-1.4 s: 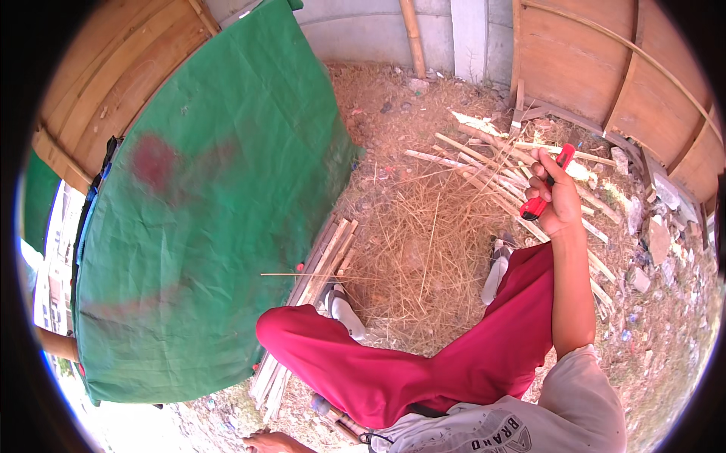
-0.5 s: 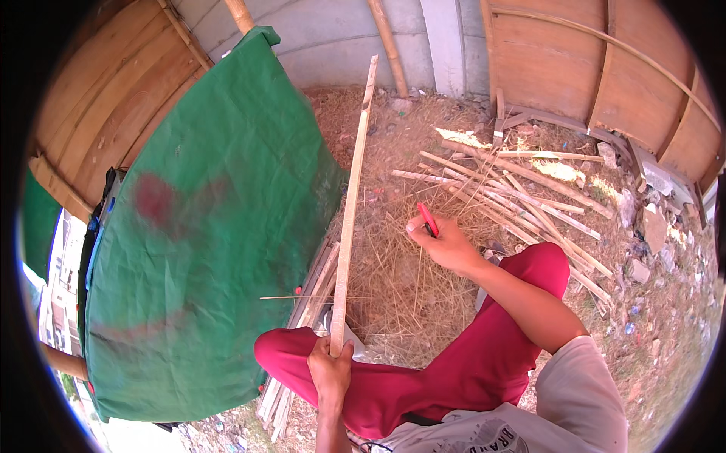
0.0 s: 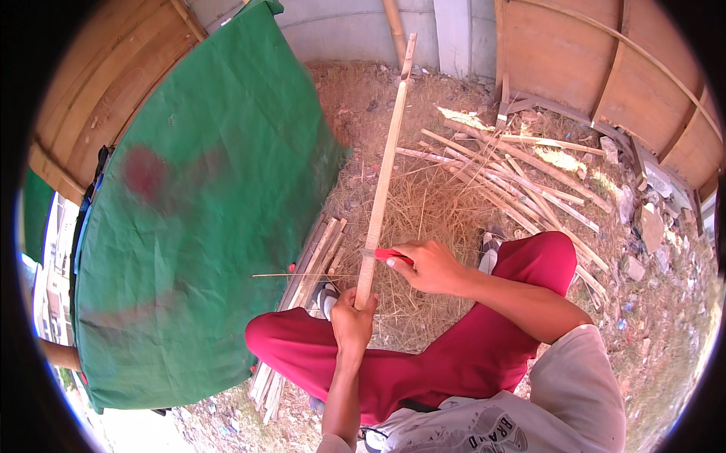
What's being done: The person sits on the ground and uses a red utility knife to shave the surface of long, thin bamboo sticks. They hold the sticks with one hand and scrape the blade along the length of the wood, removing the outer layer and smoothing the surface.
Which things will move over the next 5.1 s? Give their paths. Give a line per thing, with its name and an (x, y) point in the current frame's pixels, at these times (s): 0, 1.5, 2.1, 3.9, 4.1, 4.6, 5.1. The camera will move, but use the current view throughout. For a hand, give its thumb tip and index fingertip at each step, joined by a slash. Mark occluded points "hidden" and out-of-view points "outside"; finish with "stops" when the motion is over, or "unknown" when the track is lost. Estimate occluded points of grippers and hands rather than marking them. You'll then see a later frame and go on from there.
red utility knife: (392, 256) (397, 245) (426, 194) (403, 235) (403, 228) (433, 192) (443, 185)
long flat bamboo strip: (383, 187) (380, 207) (392, 271) (401, 243) (413, 226) (428, 197) (440, 185)
left hand: (373, 297)/(362, 291) (390, 317)/(383, 315) (364, 404)/(360, 400) (314, 343)/(309, 338) (317, 322)/(311, 314) (324, 309)/(280, 277) (293, 360)/(275, 344)
right hand: (392, 264)/(394, 252) (392, 255)/(398, 246) (425, 196)/(435, 196) (412, 251)/(406, 228) (417, 239)/(409, 222) (449, 194)/(433, 178) (460, 183)/(442, 172)

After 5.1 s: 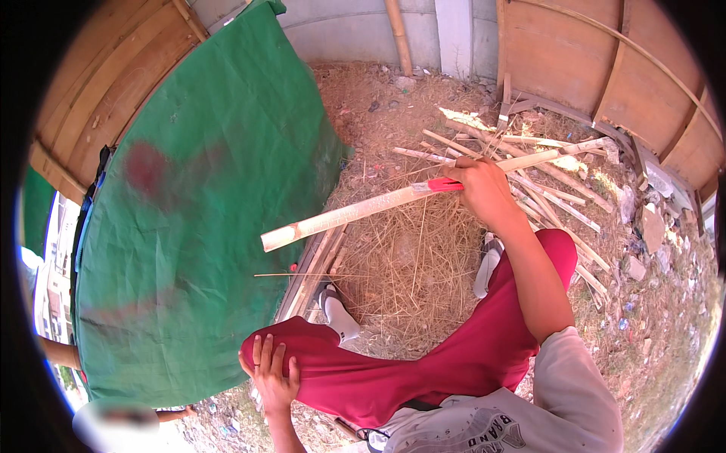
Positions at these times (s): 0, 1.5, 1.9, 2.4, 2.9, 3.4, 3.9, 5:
red utility knife: (445, 185) (538, 143) (514, 137) (417, 210) (407, 227) (407, 222) (424, 205) (476, 183)
long flat bamboo strip: (442, 185) (456, 185) (458, 178) (396, 208) (396, 213) (388, 251) (390, 288) (403, 325)
left hand: (295, 359)/(277, 343) (357, 271)/(339, 246) (382, 287)/(375, 291) (378, 282)/(387, 294) (380, 287)/(386, 304) (384, 335)/(381, 343) (376, 391)/(366, 397) outside
right hand: (462, 183)/(444, 171) (551, 107)/(532, 102) (509, 102)/(498, 112) (415, 213)/(420, 203) (408, 236)/(413, 226) (410, 229)/(412, 221) (424, 210)/(432, 210) (479, 188)/(492, 192)

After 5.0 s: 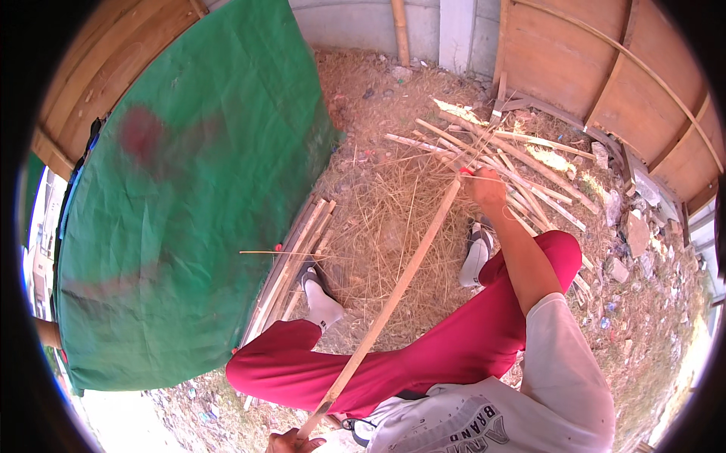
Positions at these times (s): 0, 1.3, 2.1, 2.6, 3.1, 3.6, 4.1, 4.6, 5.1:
red utility knife: (467, 172) (400, 258) (403, 241) (421, 221) (472, 188) (423, 231) (371, 307) (425, 221) (455, 189)
long flat bamboo strip: (389, 308) (380, 238) (376, 270) (375, 301) (399, 313) (347, 266) (355, 266) (379, 298) (391, 314)
left hand: (321, 447)/(313, 442) (386, 325)/(371, 322) (365, 367)/(359, 362) (355, 412)/(350, 408) (325, 436)/(333, 428) (328, 409)/(322, 407) (350, 382)/(344, 384) (346, 425)/(343, 421) (330, 449)/(328, 447)
right hand: (470, 177)/(482, 182) (402, 266)/(406, 257) (404, 249)/(409, 243) (425, 223)/(431, 221) (470, 191)/(478, 196) (415, 237)/(418, 230) (373, 314)/(376, 301) (428, 221)/(438, 222) (461, 191)/(469, 195)

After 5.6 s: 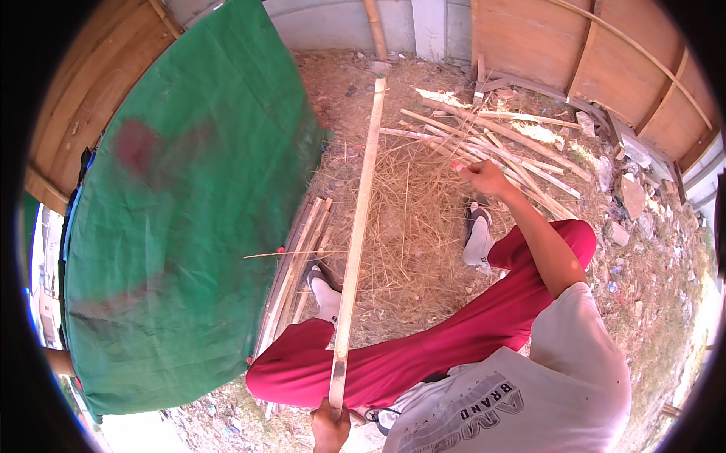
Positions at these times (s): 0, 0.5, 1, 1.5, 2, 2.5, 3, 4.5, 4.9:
red utility knife: (459, 168) (427, 213) (391, 259) (459, 177) (489, 154) (457, 159) (460, 110) (496, 105) (507, 105)
long flat bamboo strip: (354, 255) (368, 249) (384, 221) (421, 274) (413, 296) (344, 223) (386, 155) (427, 96) (440, 105)
left hand: (341, 406)/(334, 408) (382, 366)/(365, 367) (385, 326)/(374, 329) (385, 389)/(374, 390) (334, 425)/(336, 425) (327, 367)/(322, 371) (312, 237)/(303, 229) (347, 326)/(337, 319) (243, 353)/(237, 340)
right hand: (460, 170)/(470, 180) (421, 219)/(423, 216) (394, 267)/(399, 257) (456, 182)/(467, 185) (484, 159)/(498, 163) (449, 162)/(454, 180) (440, 119)/(450, 118) (495, 79)/(491, 77) (501, 78)/(496, 74)

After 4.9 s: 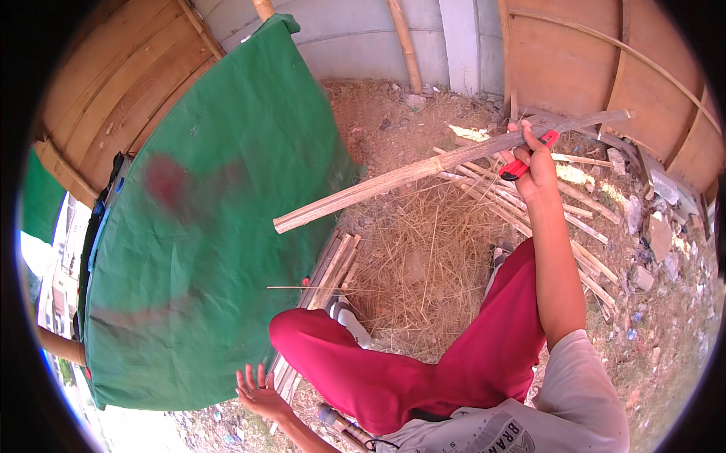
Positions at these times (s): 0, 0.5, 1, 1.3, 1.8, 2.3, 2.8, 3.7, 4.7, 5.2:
red utility knife: (529, 156) (522, 157) (531, 149) (534, 145) (531, 148) (538, 150) (540, 151) (541, 154) (544, 150) (552, 152)
long flat bamboo strip: (459, 156) (445, 165) (457, 166) (463, 170) (460, 181) (467, 185) (472, 186) (473, 190) (483, 206) (483, 192)
left hand: (254, 382)/(250, 368) (309, 377)/(306, 372) (297, 240)/(293, 228) (313, 255)/(313, 251) (318, 266)/(318, 266) (325, 272)/(327, 272) (335, 280)/(333, 277) (338, 271)/(340, 280) (316, 268)/(328, 283) (324, 259)/(321, 265)
right hand: (523, 127)/(518, 121) (519, 126)/(515, 123) (532, 118)/(529, 119) (530, 116)/(527, 119) (525, 120)/(522, 123) (531, 122)/(529, 123) (534, 122)/(532, 122) (538, 121)/(536, 126) (542, 116)/(543, 126) (553, 117)/(550, 125)

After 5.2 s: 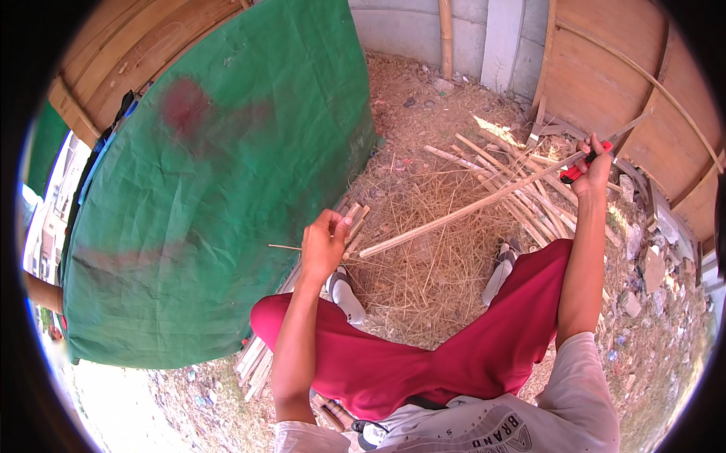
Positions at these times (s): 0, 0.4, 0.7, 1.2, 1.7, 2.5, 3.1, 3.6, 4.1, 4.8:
red utility knife: (586, 163) (586, 162) (586, 163) (583, 162) (585, 165) (518, 159) (476, 200) (500, 168) (415, 232) (400, 262)
long flat bamboo strip: (516, 186) (518, 183) (521, 178) (519, 176) (519, 178) (469, 143) (395, 60) (381, 66) (363, 270) (373, 297)
left hand: (349, 219)/(344, 225) (361, 228)/(361, 221) (367, 239)/(367, 235) (355, 237)/(362, 235) (356, 225)/(357, 226) (437, 165)/(428, 173) (385, 40)/(380, 32) (369, 96)/(385, 70) (369, 281)/(376, 273) (383, 302)/(388, 300)
right hand: (594, 132)/(590, 139) (595, 133)/(591, 138) (595, 133)/(592, 139) (592, 132)/(591, 141) (593, 136)/(591, 145) (530, 140)/(519, 137) (451, 189)/(448, 193) (488, 153)/(489, 151) (423, 238)/(419, 221) (405, 266)/(413, 259)

